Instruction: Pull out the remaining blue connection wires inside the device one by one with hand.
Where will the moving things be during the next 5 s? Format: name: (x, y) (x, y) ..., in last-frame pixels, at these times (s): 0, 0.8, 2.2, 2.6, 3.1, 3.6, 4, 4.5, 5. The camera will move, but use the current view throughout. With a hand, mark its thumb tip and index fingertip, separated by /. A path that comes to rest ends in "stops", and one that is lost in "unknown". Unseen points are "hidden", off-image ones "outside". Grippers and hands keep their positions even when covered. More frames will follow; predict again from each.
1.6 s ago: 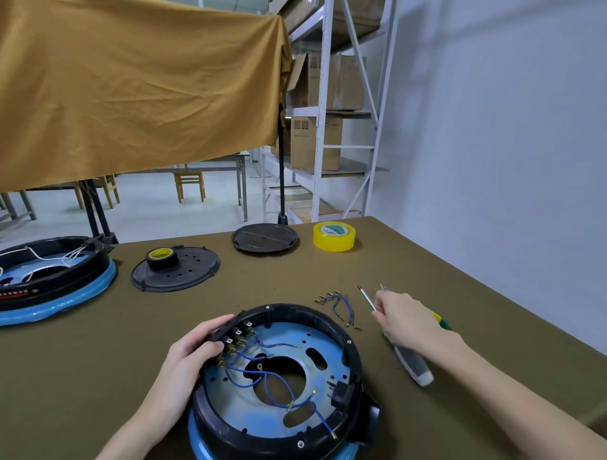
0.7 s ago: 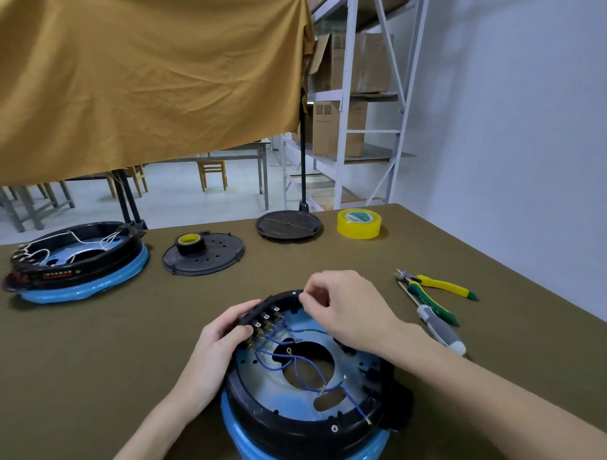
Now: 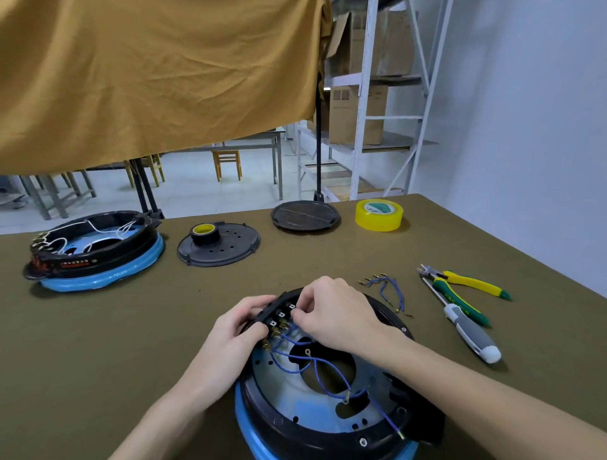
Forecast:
short blue wire: hidden hidden hidden hidden hidden hidden hidden (348, 270) (392, 281)
left hand: (262, 325)/(283, 299) (287, 324)/(299, 296) (258, 305)/(287, 292) (260, 304)/(285, 291) stops
right hand: (293, 307)/(299, 318) (305, 311)/(304, 326) (282, 318)/(293, 327) (282, 319)/(293, 328) (282, 320)/(293, 328) (282, 320)/(291, 329) (284, 323)/(294, 332) (330, 244)/(332, 243) (380, 265)/(382, 256)

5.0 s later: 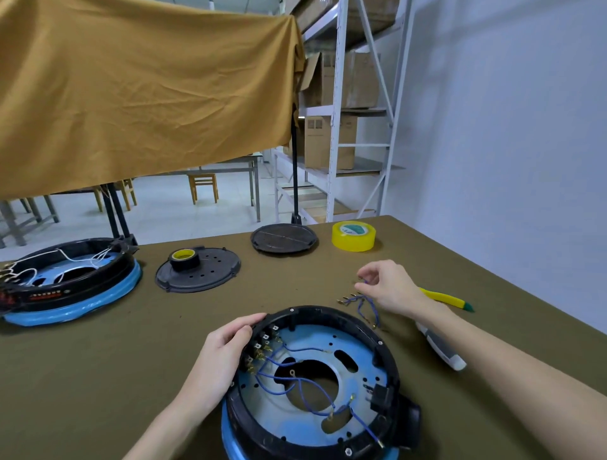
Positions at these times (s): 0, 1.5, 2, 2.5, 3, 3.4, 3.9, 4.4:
left hand: (246, 325)/(269, 314) (255, 363)/(264, 310) (257, 362)/(265, 310) (258, 362)/(265, 309) (252, 341)/(262, 311) (254, 340)/(266, 311) (255, 337)/(266, 317) (249, 336)/(265, 317)
right hand: (356, 284)/(358, 275) (262, 351)/(266, 364) (267, 350)/(268, 365) (266, 354)/(269, 367) (271, 347)/(272, 361) (276, 336)/(280, 348) (339, 278)/(338, 281) (350, 281)/(352, 288)

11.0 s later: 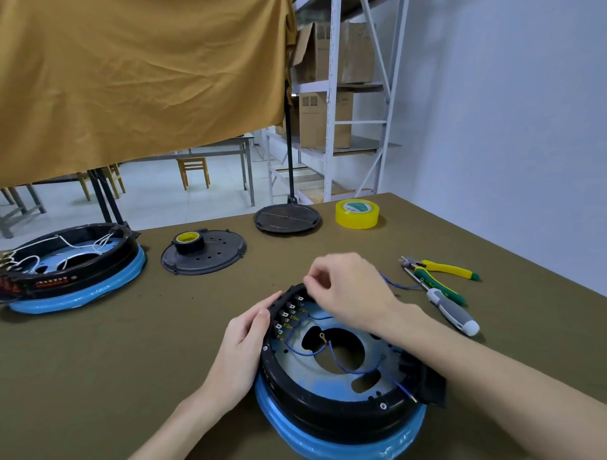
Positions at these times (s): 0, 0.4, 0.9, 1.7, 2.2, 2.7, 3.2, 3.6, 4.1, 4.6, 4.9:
branched blue wire with brass terminals: (353, 372) (353, 372) (351, 374) (345, 371) (348, 368) (345, 369) (340, 370) (345, 374) (344, 383) stops
right hand: (306, 276)/(312, 287) (306, 308)/(310, 308) (312, 311)/(312, 324) (301, 310)/(300, 317) (295, 315)/(297, 323) (298, 313)/(301, 326) (300, 314)/(307, 328) (301, 311)/(305, 320) (285, 323)/(293, 330) (287, 324)/(302, 336) (289, 323)/(299, 334)

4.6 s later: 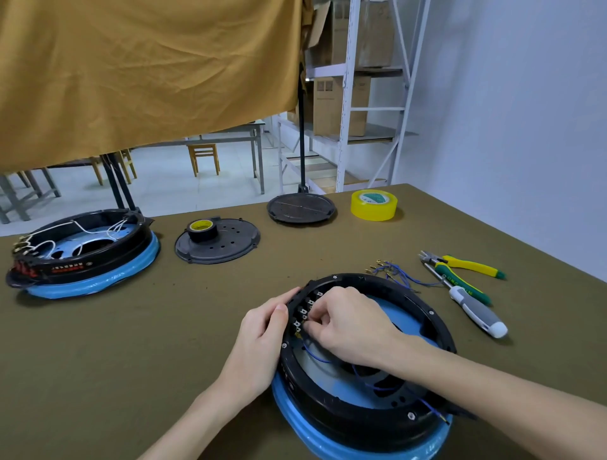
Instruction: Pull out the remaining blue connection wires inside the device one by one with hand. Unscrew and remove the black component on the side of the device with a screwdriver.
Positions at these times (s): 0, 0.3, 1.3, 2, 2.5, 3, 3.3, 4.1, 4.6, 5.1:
round black and blue device base: (364, 366) (364, 366) (364, 366) (364, 366) (364, 366) (362, 362) (364, 362) (366, 372) (343, 366) (344, 351)
branched blue wire with brass terminals: (367, 384) (368, 385) (435, 411) (382, 362) (403, 272) (406, 265) stops
left hand: (284, 301)/(303, 285) (283, 302)/(302, 285) (284, 303)/(305, 287) (286, 301)/(304, 286) (283, 300)/(305, 287) (284, 299)/(307, 286) (286, 300)/(307, 288) (297, 316)/(317, 334) (303, 343)/(302, 369) (351, 392)/(349, 358)
right hand: (306, 319)/(320, 332) (308, 318)/(318, 330) (296, 327)/(311, 337) (312, 278)/(318, 296) (370, 223)/(375, 235) (356, 283)/(358, 277) (375, 276)/(354, 267) (374, 284)/(352, 274) (313, 320)/(310, 316) (355, 402)/(355, 376)

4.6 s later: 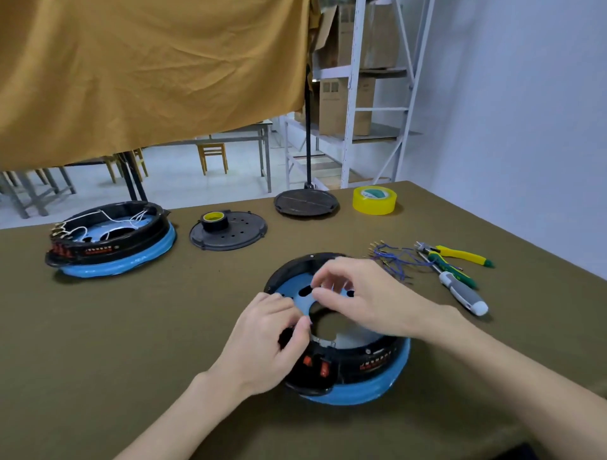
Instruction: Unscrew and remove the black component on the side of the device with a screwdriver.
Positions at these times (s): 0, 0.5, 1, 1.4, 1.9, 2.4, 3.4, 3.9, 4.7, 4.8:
round black and blue device base: (337, 328) (340, 318) (340, 304) (336, 299) (337, 298) (335, 298) (337, 299) (341, 296) stops
gray-handled screwdriver: (458, 289) (458, 289) (458, 289) (458, 289) (458, 289) (458, 289) (458, 289) (458, 289) (468, 319) (464, 322)
left hand: (303, 310)/(302, 333) (343, 349)/(342, 324) (348, 323)/(348, 309) (355, 319)/(346, 311) (358, 317)/(353, 304) (369, 318)/(351, 312) (365, 314)/(345, 319) (365, 314)/(354, 298) (375, 307)/(365, 296) (374, 309)/(369, 289)
right hand: (312, 291)/(310, 288) (346, 356)/(347, 338) (358, 335)/(351, 315) (360, 324)/(346, 303) (363, 315)/(356, 302) (347, 290)/(360, 315) (347, 299)/(352, 308) (385, 263)/(382, 265) (457, 306)/(460, 319) (450, 299)/(445, 310)

